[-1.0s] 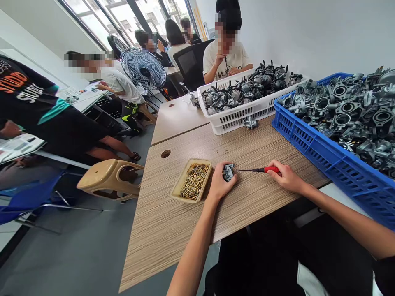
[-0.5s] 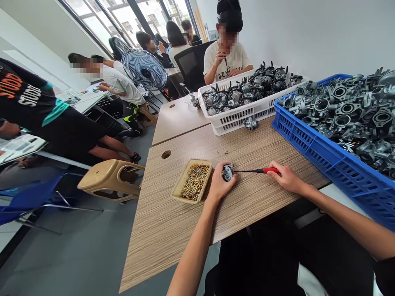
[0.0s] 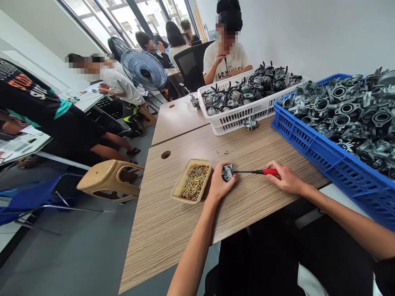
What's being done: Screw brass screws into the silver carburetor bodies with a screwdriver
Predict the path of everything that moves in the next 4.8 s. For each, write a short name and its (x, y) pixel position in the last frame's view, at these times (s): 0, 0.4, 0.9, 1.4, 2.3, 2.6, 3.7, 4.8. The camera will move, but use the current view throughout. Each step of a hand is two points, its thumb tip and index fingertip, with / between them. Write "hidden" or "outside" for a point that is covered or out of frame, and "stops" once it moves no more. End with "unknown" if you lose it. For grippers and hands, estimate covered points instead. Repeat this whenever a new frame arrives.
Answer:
red-handled screwdriver: (260, 172) (260, 172) (261, 171) (263, 163) (255, 167) stops
silver carburetor body: (227, 173) (227, 173) (229, 172) (230, 170) (236, 173) (238, 175) outside outside
left hand: (233, 174)/(231, 165) (233, 174)/(231, 165) (235, 173)/(231, 164) (237, 172)/(233, 163) (233, 163)/(235, 162) (228, 163)/(233, 163) (231, 166)/(234, 165) (232, 167)/(235, 165)
right hand: (267, 175)/(268, 172) (267, 173)/(272, 175) (267, 171)/(272, 175) (269, 166)/(273, 168) (231, 182)/(228, 166) (235, 185)/(230, 167) outside outside

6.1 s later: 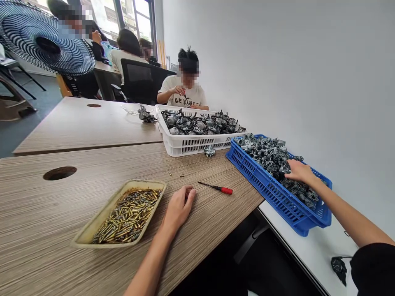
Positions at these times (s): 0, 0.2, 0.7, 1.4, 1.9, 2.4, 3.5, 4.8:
silver carburetor body: (286, 168) (284, 161) (218, 182) (200, 193) (195, 195) (198, 195) hidden (194, 204)
left hand: (194, 190)/(193, 190) (193, 190)/(194, 190) (187, 186)/(191, 188) (202, 192)/(198, 187) (201, 196)/(198, 190) (191, 197)/(196, 186) (206, 186)/(208, 185) (192, 214)/(201, 194)
right hand: (285, 173)/(287, 167) (284, 167)/(284, 156) (220, 190)/(213, 173) (205, 199)/(195, 183) (203, 207)/(190, 188) (220, 196)/(214, 185) stops

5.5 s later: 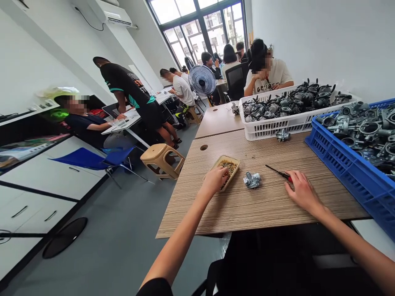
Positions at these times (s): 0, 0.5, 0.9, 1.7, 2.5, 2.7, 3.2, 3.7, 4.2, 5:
red-handled screwdriver: (283, 174) (283, 174) (283, 174) (283, 174) (283, 174) (286, 177) (293, 169) (286, 174) (285, 175) (282, 179)
left hand: (226, 176)/(228, 176) (228, 175)/(229, 176) (227, 176)/(229, 177) (244, 180)/(244, 182) (250, 184)/(251, 184) (250, 184)/(251, 183) (257, 178)/(258, 178) (257, 180)/(258, 179) (257, 180)/(258, 180) (257, 181)/(253, 172)
right hand: (287, 181)/(283, 173) (286, 182)/(282, 174) (286, 183)/(282, 174) (286, 183)/(281, 174) (287, 183)/(284, 175) (290, 183)/(291, 181) (297, 172)/(295, 173) (292, 178)/(287, 173) (291, 179)/(284, 176) (286, 187)/(284, 180)

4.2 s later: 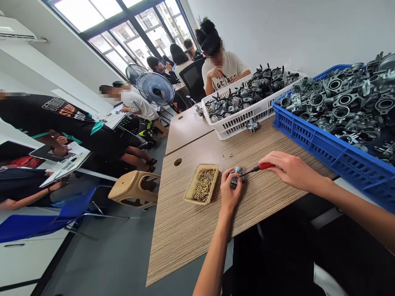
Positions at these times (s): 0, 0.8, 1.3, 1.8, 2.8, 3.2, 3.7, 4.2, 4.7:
left hand: (239, 177)/(241, 176) (240, 178)/(234, 170) stops
right hand: (267, 167)/(260, 167) (264, 176)/(261, 170) (264, 176)/(265, 171) (262, 176)/(266, 171) (263, 176)/(266, 172) (263, 175)/(268, 171) (262, 176)/(269, 171) (263, 176)/(267, 171) (262, 179)/(266, 173)

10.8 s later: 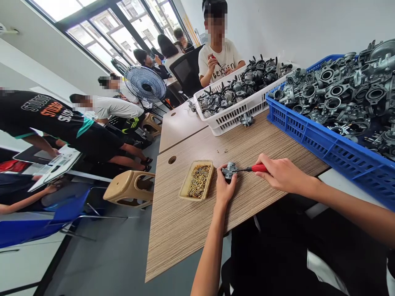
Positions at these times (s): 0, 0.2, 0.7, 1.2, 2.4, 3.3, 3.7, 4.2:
red-handled screwdriver: (249, 169) (249, 169) (250, 170) (249, 169) (251, 167) (254, 160) (256, 161) (250, 160)
left hand: (235, 173)/(227, 166) (235, 173)/(228, 166) (235, 173)/(228, 166) (234, 173)/(227, 166) (230, 170)/(227, 166) (230, 171)/(228, 166) (232, 171)/(230, 166) (225, 170)/(231, 164)
right hand: (257, 171)/(259, 168) (256, 173)/(258, 169) (257, 173)/(258, 169) (256, 173)/(259, 169) (257, 169)/(259, 165) (261, 162)/(261, 158) (262, 163)/(265, 161) (249, 174)/(247, 159)

